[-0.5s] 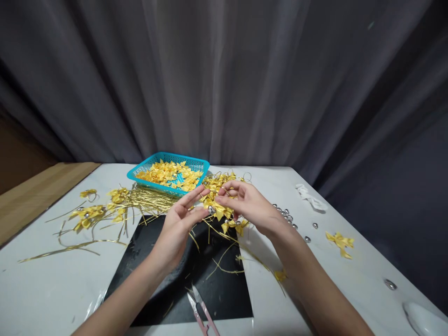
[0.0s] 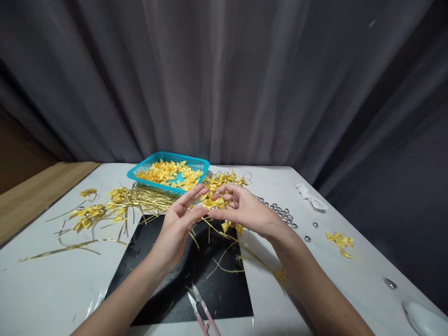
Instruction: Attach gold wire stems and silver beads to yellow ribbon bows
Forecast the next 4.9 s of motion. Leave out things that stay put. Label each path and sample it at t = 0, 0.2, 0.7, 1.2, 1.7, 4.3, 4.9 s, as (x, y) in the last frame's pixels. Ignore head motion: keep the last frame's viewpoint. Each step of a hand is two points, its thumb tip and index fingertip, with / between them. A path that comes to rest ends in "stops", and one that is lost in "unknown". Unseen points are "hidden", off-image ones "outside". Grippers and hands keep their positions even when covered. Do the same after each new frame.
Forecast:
left hand: (209, 205)/(204, 184) (211, 206)/(207, 186) (210, 202)/(206, 196) (208, 201)/(201, 199) (201, 199)/(197, 194) unknown
right hand: (207, 214)/(213, 200) (208, 215)/(215, 200) (203, 220)/(213, 201) (205, 218)/(211, 202) (231, 185)/(233, 188) unknown

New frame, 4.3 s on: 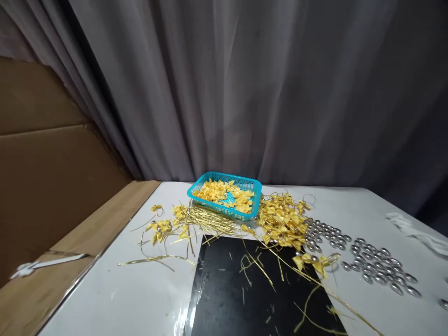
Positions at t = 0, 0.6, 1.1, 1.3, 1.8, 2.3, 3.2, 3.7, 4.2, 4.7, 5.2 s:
yellow ribbon bow: hidden hidden hidden (237, 194) (256, 266) (267, 284) (265, 294) (278, 278) (273, 297) (273, 303) (277, 305)

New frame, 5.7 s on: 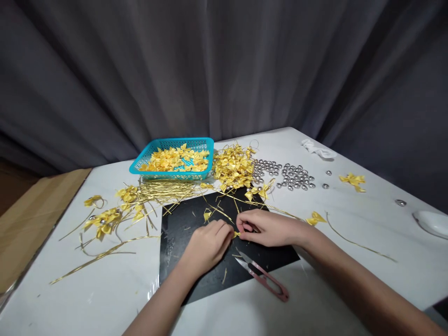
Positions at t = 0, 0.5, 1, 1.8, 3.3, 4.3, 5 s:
right hand: (242, 235)/(245, 235) (244, 231)/(245, 232) (238, 227)/(235, 229) (239, 224)/(238, 228) (242, 231)/(242, 233) (239, 229)/(242, 235) (238, 226)/(241, 230)

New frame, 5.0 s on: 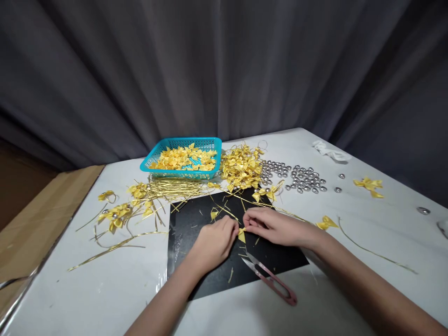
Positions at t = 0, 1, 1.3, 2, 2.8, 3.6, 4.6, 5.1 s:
yellow ribbon bow: (242, 233) (232, 223) (229, 224) (239, 232) (238, 233) (235, 225) (196, 200) (188, 199)
left hand: (237, 230)/(237, 234) (234, 222)/(235, 222) (235, 223)/(232, 212) (232, 228)/(233, 231) (232, 227)/(230, 231) (228, 224)/(228, 229) (190, 205)/(193, 209) (185, 203)/(187, 209)
right hand: (246, 226)/(248, 231) (237, 219)/(235, 220) (239, 222)/(232, 223) (244, 225)/(245, 230) (241, 227)/(245, 232) (240, 219)/(244, 222) (241, 225)/(241, 224) (234, 216)/(233, 215)

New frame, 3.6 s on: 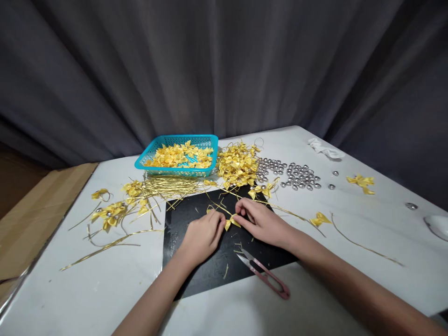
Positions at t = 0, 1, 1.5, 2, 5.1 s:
yellow ribbon bow: (231, 222) (191, 197) (183, 196) (185, 196) hidden
thin gold wire: hidden hidden hidden (257, 225) outside
left hand: (224, 221)/(224, 225) (185, 203)/(189, 206) (180, 201)/(183, 207) (181, 201)/(183, 206) (114, 215)/(124, 210)
right hand: (235, 216)/(239, 219) (237, 222)/(237, 220) (229, 213)/(229, 212) (255, 205)/(255, 208) outside

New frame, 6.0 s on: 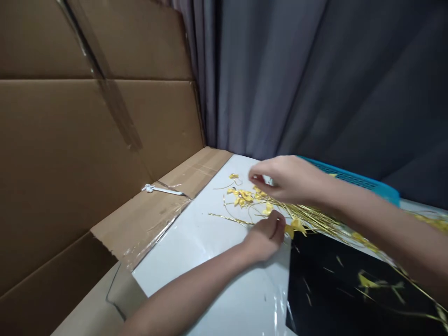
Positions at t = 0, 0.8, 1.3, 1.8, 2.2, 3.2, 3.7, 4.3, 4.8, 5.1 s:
yellow ribbon bow: (295, 227) (365, 290) outside outside outside outside outside outside outside outside
thin gold wire: (262, 201) (399, 333) outside outside outside outside outside outside outside outside
left hand: (285, 223)/(286, 229) (350, 273)/(343, 281) outside outside outside outside outside outside outside outside

